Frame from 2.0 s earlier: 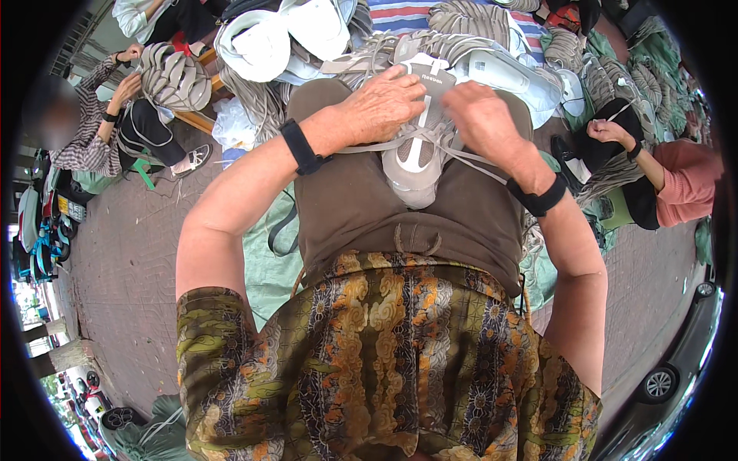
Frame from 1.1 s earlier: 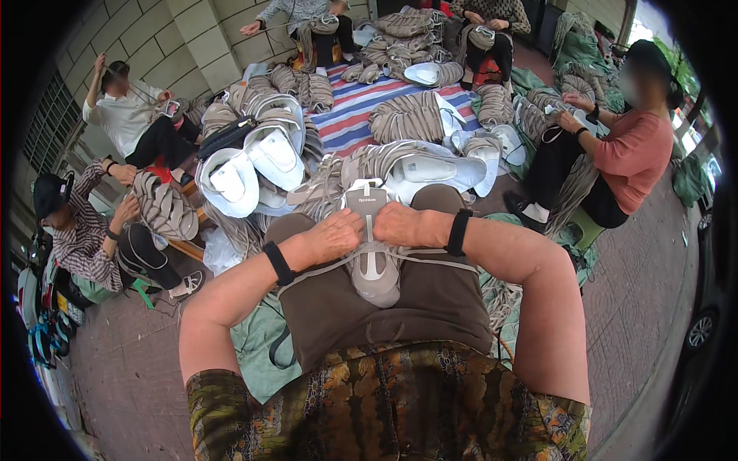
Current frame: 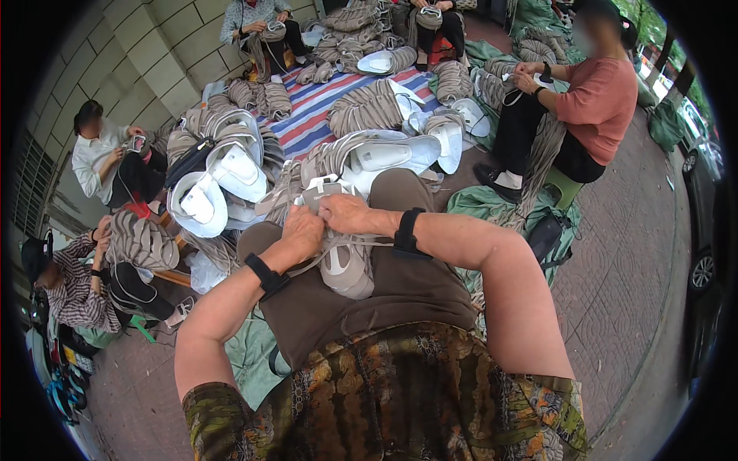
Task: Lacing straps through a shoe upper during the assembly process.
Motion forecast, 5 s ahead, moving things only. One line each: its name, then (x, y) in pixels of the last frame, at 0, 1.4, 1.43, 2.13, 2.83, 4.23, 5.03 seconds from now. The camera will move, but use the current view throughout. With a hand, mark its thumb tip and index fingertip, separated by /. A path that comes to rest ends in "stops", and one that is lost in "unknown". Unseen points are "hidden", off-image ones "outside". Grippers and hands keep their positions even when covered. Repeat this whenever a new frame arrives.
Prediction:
flat beige shoelace: (344, 241) (304, 240) (305, 240) (329, 229) (328, 228) (332, 232) (325, 223)
left hand: (317, 235)/(317, 232) (394, 311)/(393, 307) (384, 305)/(380, 303) (313, 163)/(309, 161) (287, 241)/(285, 246) (327, 237)/(320, 240) (299, 224)/(299, 215)
right hand: (323, 213)/(327, 215) (205, 243)/(207, 238) (238, 226)/(244, 223) (376, 247)/(377, 241) (387, 194)/(392, 208) (339, 212)/(326, 208) (390, 191)/(388, 188)

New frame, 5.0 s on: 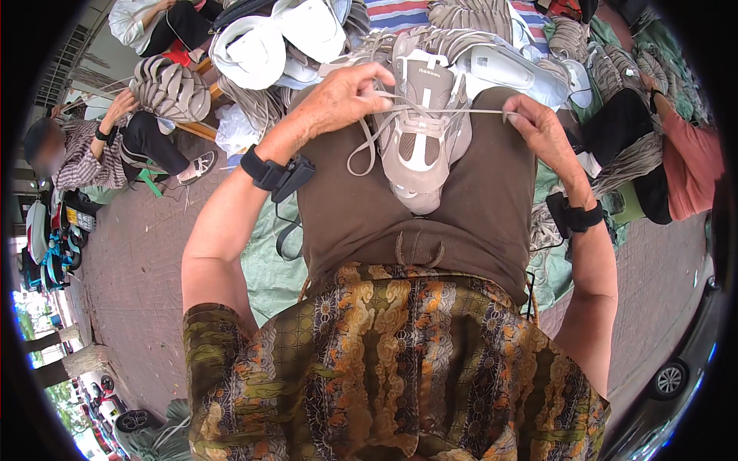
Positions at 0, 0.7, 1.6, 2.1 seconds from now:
beige and white shoe upper: (421, 127) (425, 127) (425, 128) (347, 141)
flat beige shoelace: (420, 113) (431, 116) (437, 115) (353, 136)
left hand: (386, 101)/(390, 90) (412, 98)/(408, 112) (417, 119)/(426, 111) (309, 129)/(316, 125)
right hand: (512, 114)/(510, 110) (588, 134)/(582, 126) (692, 199)/(692, 193) (375, 55)/(364, 46)

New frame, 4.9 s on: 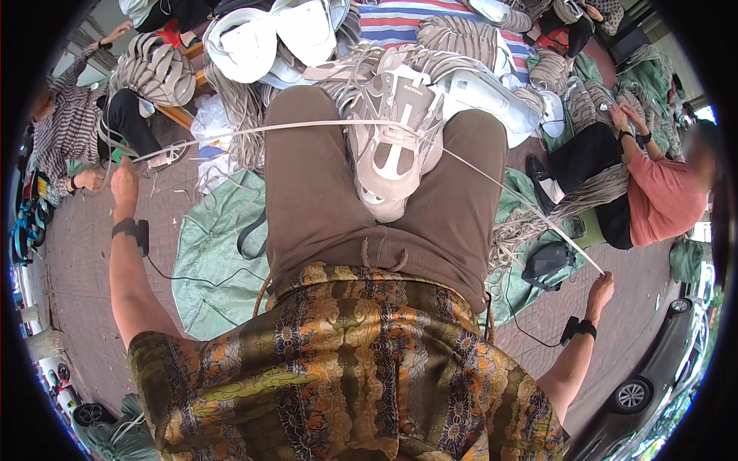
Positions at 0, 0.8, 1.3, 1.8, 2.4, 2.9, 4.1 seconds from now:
left hand: (129, 164)/(129, 161) (137, 208)/(137, 207) (170, 153)/(170, 150) (339, 102)/(345, 99) (366, 108)/(372, 106) (371, 110)/(372, 106) (371, 122)/(388, 110)
right hand: (604, 273)/(604, 272) (453, 139)/(449, 134) (437, 124)/(436, 124) (437, 129)/(436, 126) (436, 131)/(434, 123) (431, 129)/(428, 119) (435, 137)/(429, 120)

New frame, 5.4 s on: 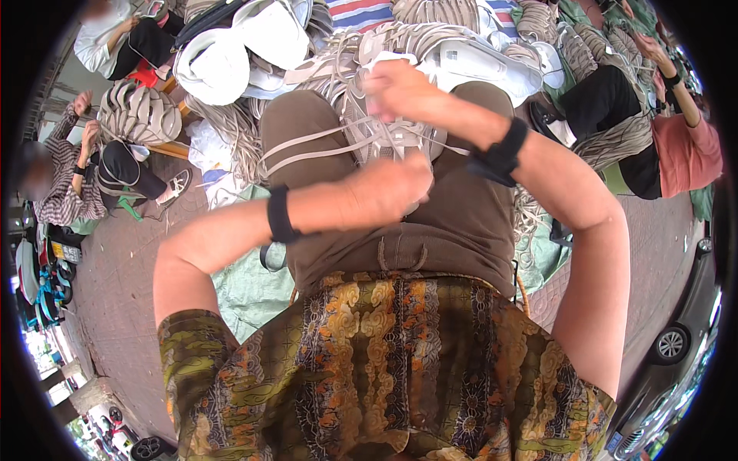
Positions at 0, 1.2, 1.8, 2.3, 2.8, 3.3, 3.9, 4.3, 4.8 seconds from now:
flat beige shoelace: (394, 131) (399, 116) (399, 117) (394, 116) (379, 116) (388, 114) (392, 116) (392, 112) (398, 113)
left hand: (415, 197)/(414, 190) (352, 103)/(350, 95) (363, 106)/(362, 96) (316, 110)/(318, 98) (172, 160)/(169, 158) (305, 132)/(303, 125) (363, 114)/(362, 108) (343, 106)/(348, 100) (332, 109)/(337, 102)
right hand: (363, 99)/(368, 97) (478, 129)/(478, 143) (508, 114)/(488, 124) (486, 120)/(470, 130) (419, 111)/(412, 120) (424, 111)/(423, 103) (419, 107)/(423, 104) (422, 107)/(425, 106) (458, 107)/(457, 103)

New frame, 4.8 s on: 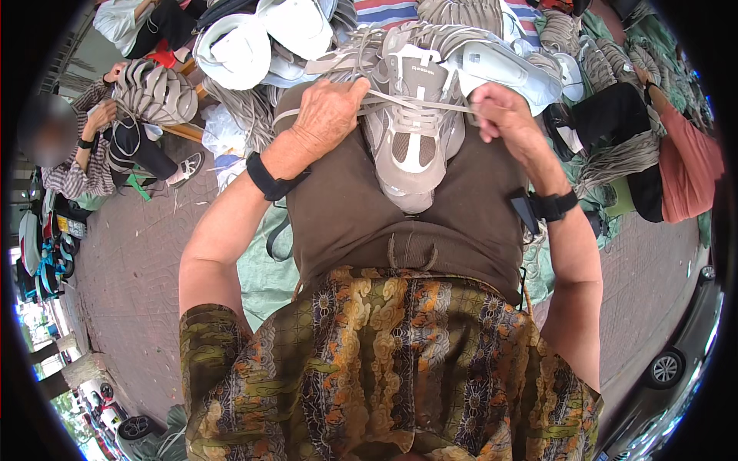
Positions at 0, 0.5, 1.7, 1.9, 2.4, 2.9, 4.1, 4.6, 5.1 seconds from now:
flat beige shoelace: (416, 108) (431, 109) (426, 103) (435, 101) (416, 99) (409, 101) stops
left hand: (350, 98)/(356, 92) (385, 116)/(390, 108) (388, 109)/(399, 92) (392, 106)/(401, 93) (369, 87)/(375, 83) (317, 90)/(325, 80) (190, 172)/(190, 165) (179, 204)/(180, 200) (182, 212)/(184, 210)
right hand: (476, 107)/(476, 103) (586, 138)/(583, 134) (654, 118)/(655, 114) (638, 130)/(640, 128) (512, 125)/(508, 105) (471, 122)/(473, 119) (612, 189)/(612, 187) (620, 230)/(620, 229) (537, 133)/(530, 130)

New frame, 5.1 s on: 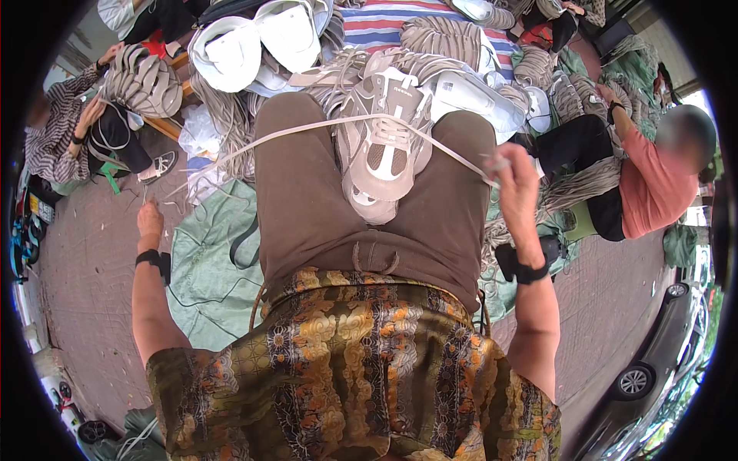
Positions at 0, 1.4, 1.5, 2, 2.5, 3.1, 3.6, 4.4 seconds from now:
flat beige shoelace: (387, 122) (393, 124) (392, 125) (391, 127) (393, 126) (390, 131) (391, 134) (411, 130)
left hand: (154, 205)/(156, 203) (367, 102)/(367, 96) (369, 102)/(369, 96) (372, 106)/(377, 100) (371, 101)/(381, 100) (370, 107)/(385, 102) (372, 109)/(376, 111) (384, 148)/(387, 147)
right hand: (501, 157)/(496, 154) (436, 125)/(428, 117) (435, 126)/(426, 116) (431, 121)/(425, 116) (432, 124)/(426, 117) (428, 126)/(420, 111) (422, 127)/(422, 122) (399, 86)/(404, 100)

